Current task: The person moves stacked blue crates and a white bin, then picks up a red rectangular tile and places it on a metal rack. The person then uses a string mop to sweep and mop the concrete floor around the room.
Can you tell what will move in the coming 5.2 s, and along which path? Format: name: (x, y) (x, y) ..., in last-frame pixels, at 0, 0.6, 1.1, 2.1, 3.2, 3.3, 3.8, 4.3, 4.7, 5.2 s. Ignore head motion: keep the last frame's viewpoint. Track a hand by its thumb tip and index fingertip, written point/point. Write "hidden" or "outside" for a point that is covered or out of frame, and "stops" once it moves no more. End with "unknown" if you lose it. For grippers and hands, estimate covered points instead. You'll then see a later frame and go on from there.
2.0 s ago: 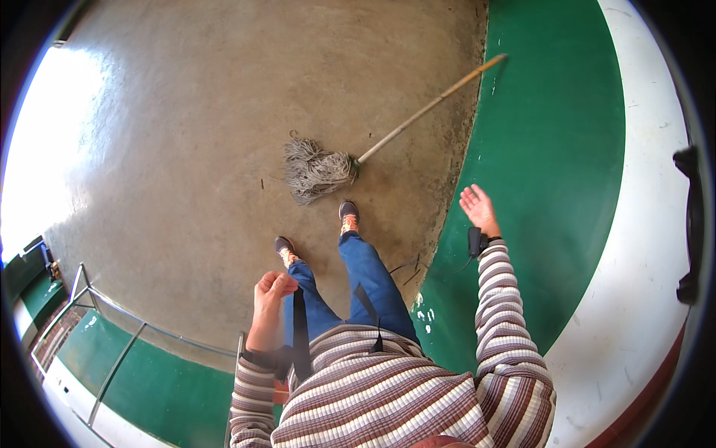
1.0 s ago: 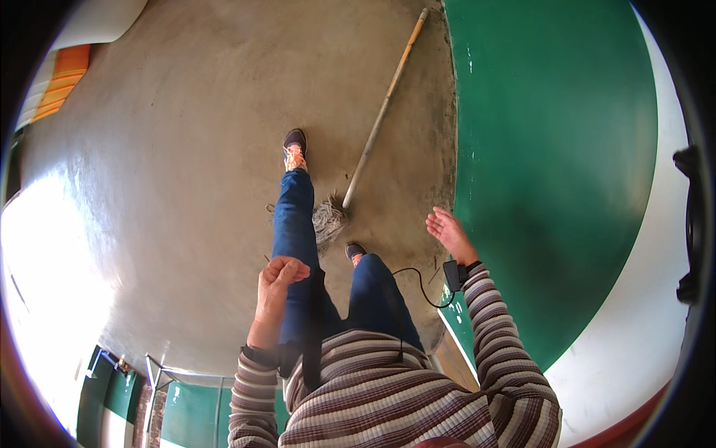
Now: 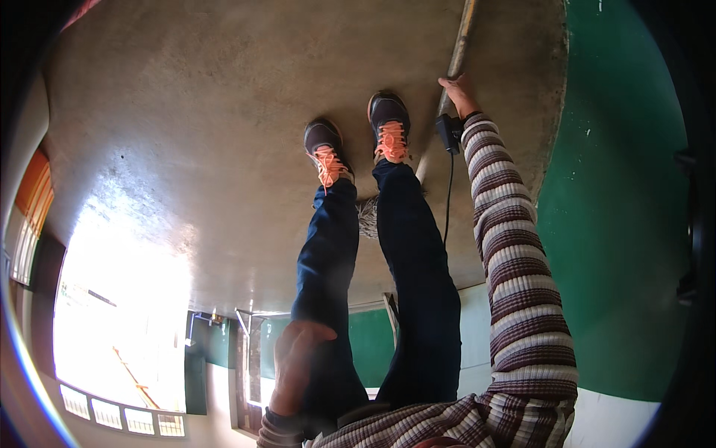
string mop with wooden handle: (444, 103) (482, 177) (402, 128) (163, 396) (168, 325) (153, 342) outside (101, 376) (111, 351) (149, 350)
left hand: (307, 331)/(316, 331) (297, 389)/(316, 383) outside outside (192, 443)/(203, 446) (180, 447)/outside outside outside (162, 443)/(169, 443) (158, 436)/(169, 437)
right hand: (438, 77)/(450, 77) (457, 174)/(467, 180) (411, 218)/(426, 182) (190, 351)/(193, 351) (196, 319)/(193, 319) (185, 315)/(180, 318) (202, 341)/(210, 347) (118, 338)/(119, 341) (131, 339)/(132, 341) (160, 342)/(159, 342)

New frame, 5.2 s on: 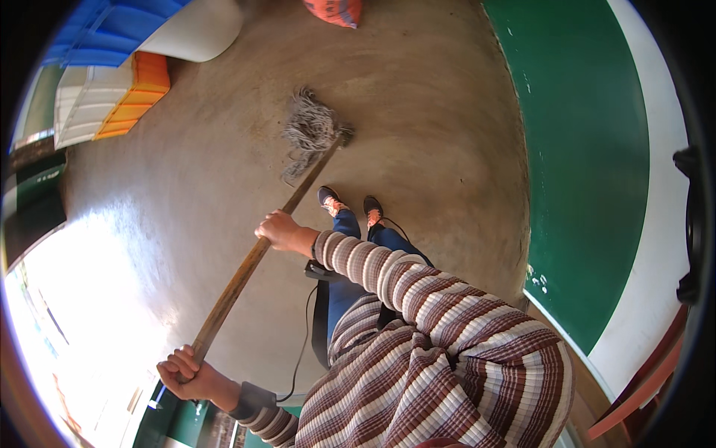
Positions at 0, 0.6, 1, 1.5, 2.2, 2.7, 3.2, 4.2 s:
string mop with wooden handle: (291, 205) (468, 206) (410, 239) (249, 299) (392, 286) (449, 318) (311, 339) (398, 341)
left hand: (159, 362)/(182, 376) (372, 226)/(377, 253) (261, 317)/(270, 337) (178, 417)/(178, 417) (265, 353)/(276, 363) (380, 349)/(377, 360) (210, 415)/(225, 421) (302, 392)/(307, 398)
right hand: (270, 238)/(267, 238) (428, 203)/(431, 206) (365, 234)/(366, 237) (236, 314)/(230, 312) (352, 277)/(350, 277) (416, 290)/(419, 293) (282, 330)/(280, 331) (363, 326)/(361, 325)

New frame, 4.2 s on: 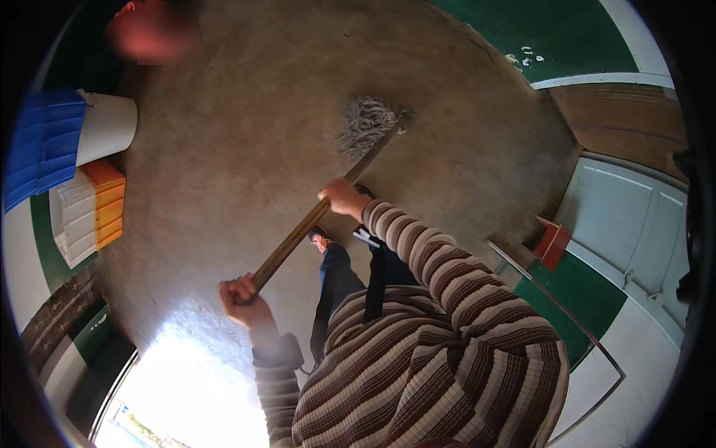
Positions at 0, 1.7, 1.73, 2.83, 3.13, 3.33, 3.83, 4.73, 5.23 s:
string mop with wooden handle: (354, 174) (346, 286) (358, 279) (372, 325) (321, 365) (322, 370) (407, 326) (428, 348) (331, 399)
left hand: (220, 285)/(234, 295) (256, 402)/(261, 402) (262, 394)/(269, 396) (298, 424)/(303, 426) outside outside (329, 421)/(332, 423) (364, 428)/(368, 430) outside
right hand: (328, 201)/(325, 201) (321, 305)/(316, 306) (331, 297)/(326, 297) (347, 332)/(346, 333) (317, 383)/(313, 385) (318, 386)/(314, 387) (376, 336)/(370, 335) (400, 339)/(401, 341) (329, 411)/(324, 412)

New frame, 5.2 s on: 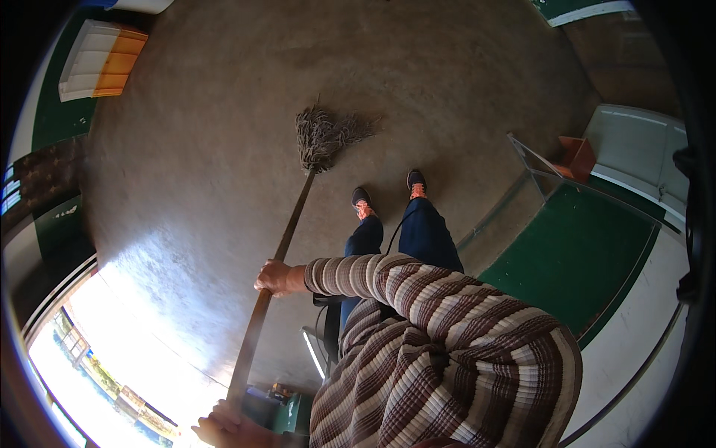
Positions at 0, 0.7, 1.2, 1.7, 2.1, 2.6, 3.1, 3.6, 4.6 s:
string mop with wooden handle: (282, 250) (378, 205) (508, 197) (505, 250) (446, 306) (325, 345) (283, 342) (337, 242) (366, 265)
left hand: (207, 411)/(206, 405) (233, 310)/(210, 306) (475, 136)/(465, 165) (589, 181)/(575, 189) (552, 293)/(530, 295) (384, 348)/(376, 343) (310, 312)/(322, 302) (256, 160)/(273, 137) (256, 217)/(275, 202)
right hand: (274, 290)/(266, 290) (341, 229)/(332, 227) (455, 177)/(454, 170) (472, 194)/(477, 192) (433, 241)/(440, 241) (325, 296)/(329, 296) (287, 302)/(289, 301) (318, 197)/(320, 192) (344, 218)/(349, 219)

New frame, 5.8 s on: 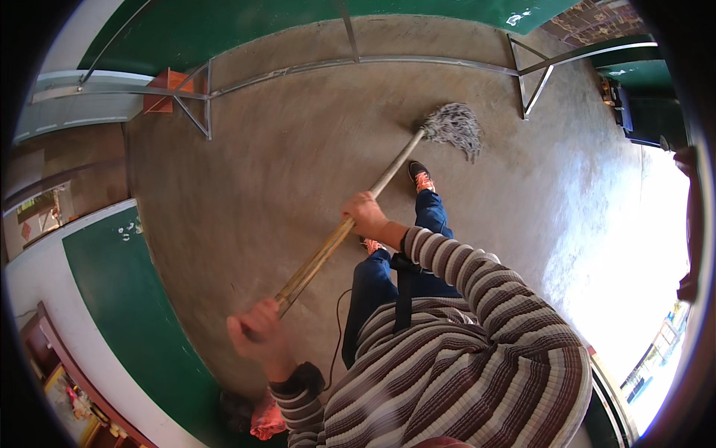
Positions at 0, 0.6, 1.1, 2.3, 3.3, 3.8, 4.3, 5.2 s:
string mop with wooden handle: (378, 186) (286, 286) (423, 264) (299, 348) (486, 336) (397, 365) (323, 391) (480, 343)
left hand: (228, 319)/(254, 333) (226, 432)/(248, 435) (309, 384)/(322, 389) outside (428, 387)/(425, 395) (326, 447)/outside outside (406, 397)/(407, 398)
right hand: (350, 224)/(346, 218) (278, 319)/(271, 318) (383, 284)/(381, 280) (294, 367)/(292, 366) (460, 328)/(462, 328) (373, 366)/(370, 365) (319, 401)/(316, 402) (454, 347)/(451, 345)

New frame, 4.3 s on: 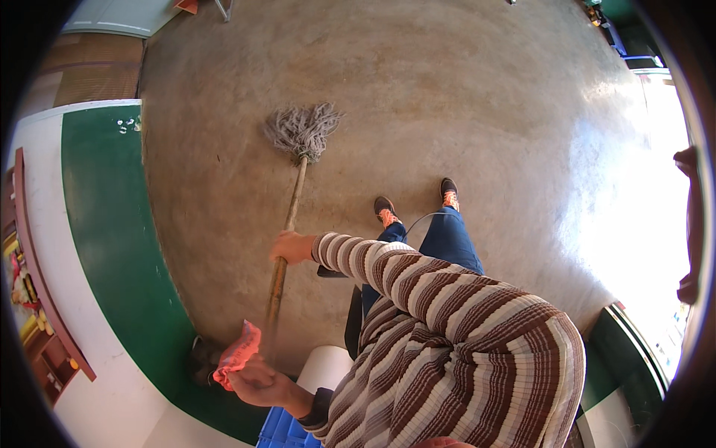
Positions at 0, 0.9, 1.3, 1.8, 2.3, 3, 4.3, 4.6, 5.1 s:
string mop with wooden handle: (291, 221) (509, 171) (520, 137) (558, 106) (563, 94) (585, 12) outside outside outside
left hand: (233, 376)/(253, 381) (434, 185)/(436, 192) (498, 75)/(499, 101) (592, 8)/(586, 23) outside outside unknown
right hand: (284, 260)/(279, 261) (488, 185)/(484, 183) (495, 140)/(494, 135) (541, 82)/(545, 81) (581, 47)/(583, 50) unknown

